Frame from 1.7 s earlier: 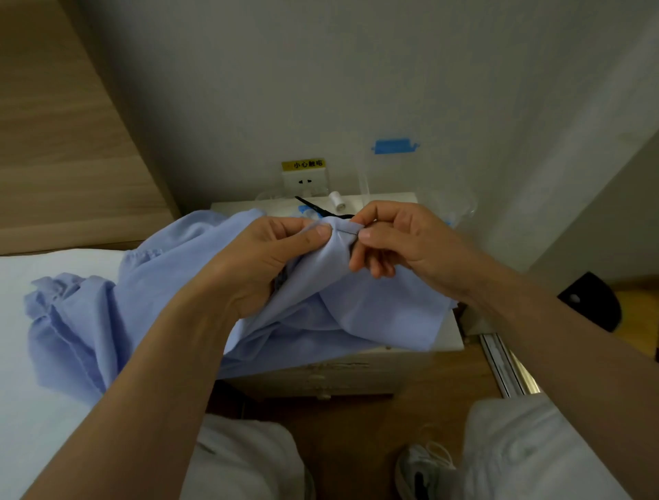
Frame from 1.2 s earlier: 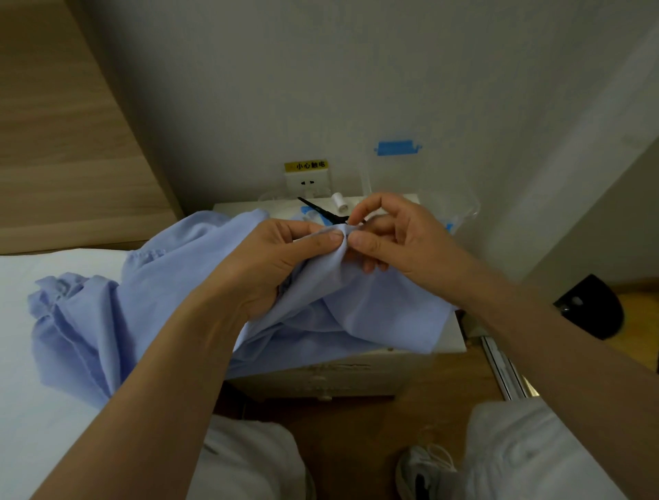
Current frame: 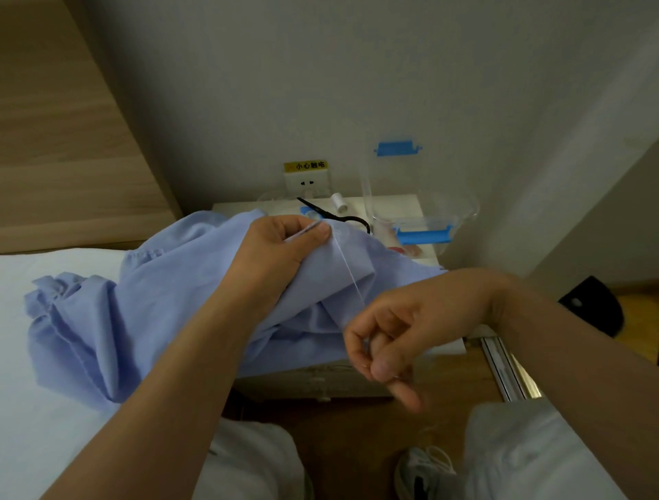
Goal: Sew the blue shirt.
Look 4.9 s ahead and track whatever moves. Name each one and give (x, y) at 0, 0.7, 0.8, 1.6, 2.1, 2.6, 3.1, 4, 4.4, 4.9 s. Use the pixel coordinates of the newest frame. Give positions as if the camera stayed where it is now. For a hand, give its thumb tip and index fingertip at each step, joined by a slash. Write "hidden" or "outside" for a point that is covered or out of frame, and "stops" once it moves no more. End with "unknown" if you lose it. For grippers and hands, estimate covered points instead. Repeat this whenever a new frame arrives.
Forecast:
sewing needle with white thread: (367, 344) (353, 251) (342, 272) (394, 215) (375, 209) (350, 238) (352, 246) (347, 243) (347, 238) (346, 234)
left hand: (325, 217)/(335, 236) (326, 217)/(334, 237) (319, 216)/(329, 238) (314, 210)/(321, 228) (324, 222)/(335, 230) (325, 223)/(341, 233) (332, 229)/(342, 238) (330, 229)/(332, 238) (331, 232)/(349, 243) (327, 235)/(325, 271)
right hand: (373, 367)/(371, 376) (331, 252)/(339, 257) (320, 279)/(326, 281) (365, 215)/(379, 242) (382, 209)/(371, 207) (361, 232)/(343, 228) (362, 240)/(342, 238) (355, 243)/(351, 245) (358, 238)/(348, 240) (357, 235)/(346, 236)

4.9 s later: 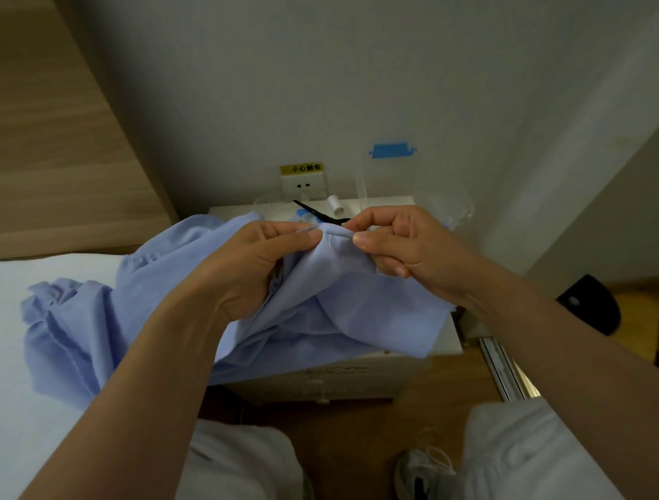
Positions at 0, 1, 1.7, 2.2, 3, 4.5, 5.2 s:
sewing needle with white thread: (341, 236) (329, 234) (313, 228) (311, 259) (345, 242) (405, 200) (385, 212)
left hand: (322, 237)/(319, 274) (324, 232)/(338, 247) (331, 238)/(339, 249) (317, 226)/(330, 248) (324, 222)/(335, 235) (293, 206)/(298, 225) (316, 234)/(322, 240)
right hand: (352, 237)/(341, 238) (342, 233)/(351, 246) (340, 232)/(339, 223) (315, 256)/(313, 260) (327, 242)/(337, 249) (368, 213)/(380, 230) (350, 230)/(350, 240)

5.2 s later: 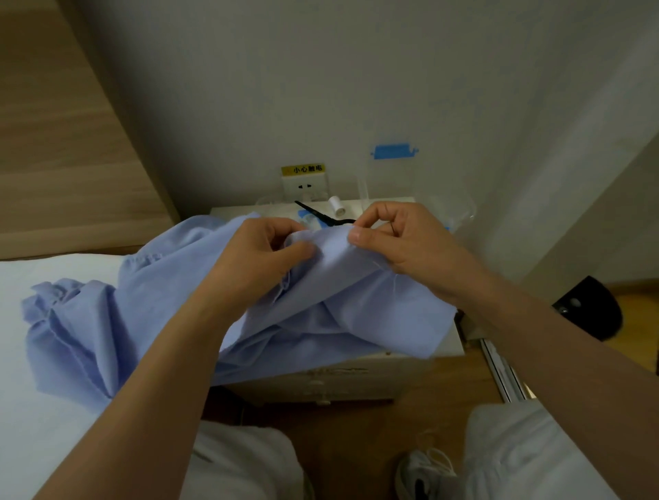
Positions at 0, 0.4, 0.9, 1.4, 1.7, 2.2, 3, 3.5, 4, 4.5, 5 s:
sewing needle with white thread: (387, 213) (390, 214) (384, 216) (375, 215) (349, 244) (349, 243) (345, 252) (346, 248) (343, 251) (344, 253) (344, 236)
left hand: (318, 235)/(324, 241) (305, 218)/(314, 235) (332, 229)/(334, 240) (324, 228)/(330, 240) (323, 226)/(329, 238) (325, 229)/(333, 239) (332, 237)/(337, 242) (330, 232)/(336, 244) (326, 251)/(340, 261) (331, 254)/(341, 266) (324, 237)/(337, 251)
right hand: (351, 232)/(352, 241) (351, 227)/(355, 238) (348, 235)/(350, 245) (369, 225)/(360, 217) (359, 239)/(345, 239) (362, 238)/(342, 236) (357, 255)/(343, 251) (356, 249)/(353, 255) (356, 252)/(353, 256) (355, 252)/(356, 259) (356, 236)/(340, 232)

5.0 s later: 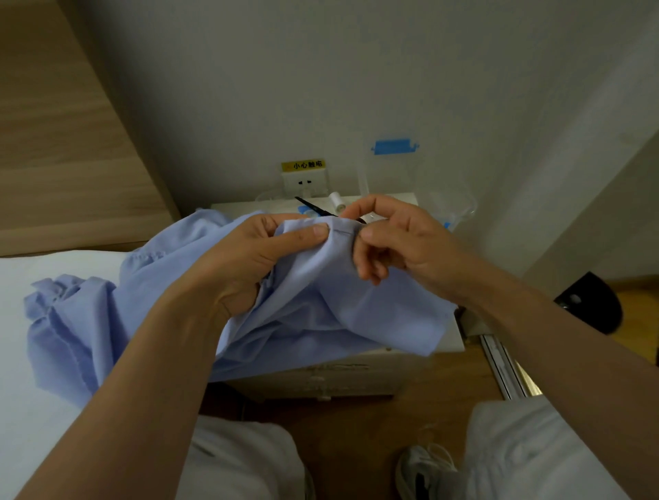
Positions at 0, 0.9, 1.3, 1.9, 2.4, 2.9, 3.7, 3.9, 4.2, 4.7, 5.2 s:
sewing needle with white thread: (345, 231) (328, 246) (328, 286) (359, 229) (373, 206) (383, 212) (381, 217) (382, 220) (372, 235) (377, 209) (371, 213)
left hand: (325, 233)/(337, 247) (331, 226)/(337, 241) (309, 211)/(310, 233) (327, 220)/(331, 228) (328, 218)/(337, 226) (295, 234)/(294, 257) (323, 236)/(318, 248) (236, 200)/(184, 212) (342, 223)/(331, 228) (330, 220)/(317, 241) (325, 219)/(321, 233)
right hand: (357, 231)/(340, 227) (332, 235)/(330, 237) (345, 308)/(338, 318) (336, 233)/(347, 239) (356, 214)/(352, 195) (355, 226)/(361, 239) (353, 230)/(359, 241) (355, 225)/(361, 221) (339, 242)/(352, 245) (364, 216)/(354, 200) (366, 219)/(359, 210)

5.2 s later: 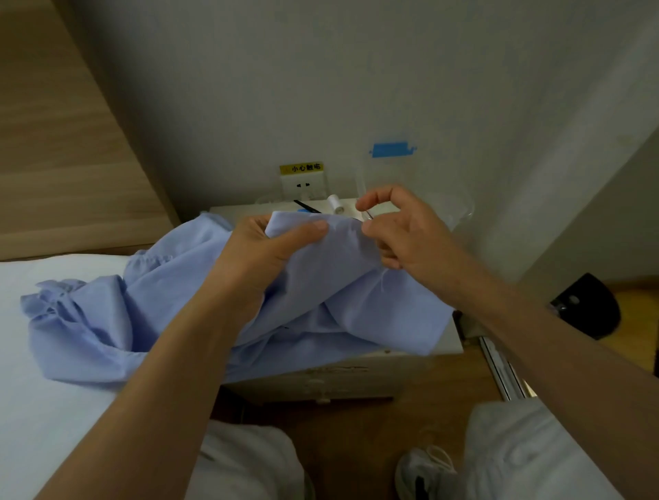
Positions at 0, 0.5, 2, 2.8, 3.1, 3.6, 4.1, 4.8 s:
sewing needle with white thread: (369, 215) (347, 234) (346, 238) (340, 242) (331, 238) (313, 227) (317, 246) (351, 221)
left hand: (323, 222)/(318, 236) (319, 221)/(317, 226) (323, 227)/(322, 234) (328, 230)/(336, 253) (329, 233)/(335, 251) (321, 220)/(326, 230) (339, 245)/(330, 240) (299, 206)/(305, 226)
right hand: (363, 222)/(357, 213) (358, 228)/(338, 226) (356, 239)/(351, 251) (348, 240)/(353, 256) (342, 237)/(351, 254) (353, 215)/(350, 205) (320, 236)/(329, 238) (336, 233)/(335, 239)

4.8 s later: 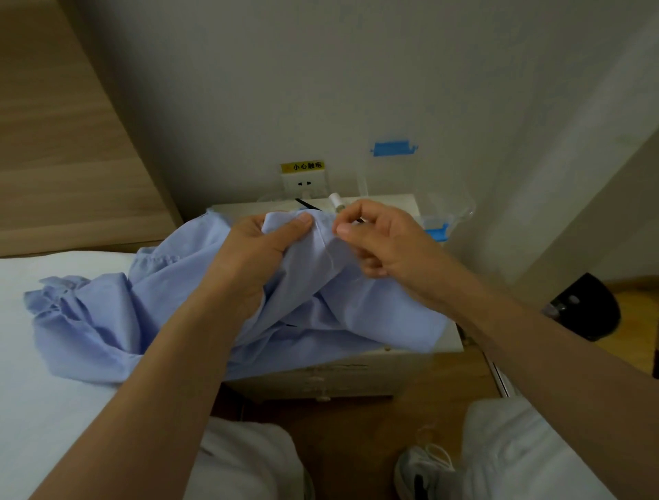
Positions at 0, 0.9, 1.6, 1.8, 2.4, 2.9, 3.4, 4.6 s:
sewing needle with white thread: (352, 219) (350, 246) (364, 203) (352, 215) (345, 234) (344, 244) (344, 239) (330, 237)
left hand: (301, 204)/(307, 224) (312, 211)/(318, 224) (308, 207)/(315, 221) (306, 206)/(313, 219) (310, 210)/(316, 227) (319, 218)/(327, 228) (322, 220)/(328, 231) (333, 234)/(337, 256)
right hand: (337, 230)/(337, 237) (327, 252)/(332, 254) (357, 217)/(353, 209) (357, 220)/(351, 216) (356, 226)/(337, 226) (352, 241)/(327, 228) (353, 238)/(353, 249) (340, 230)/(349, 248)

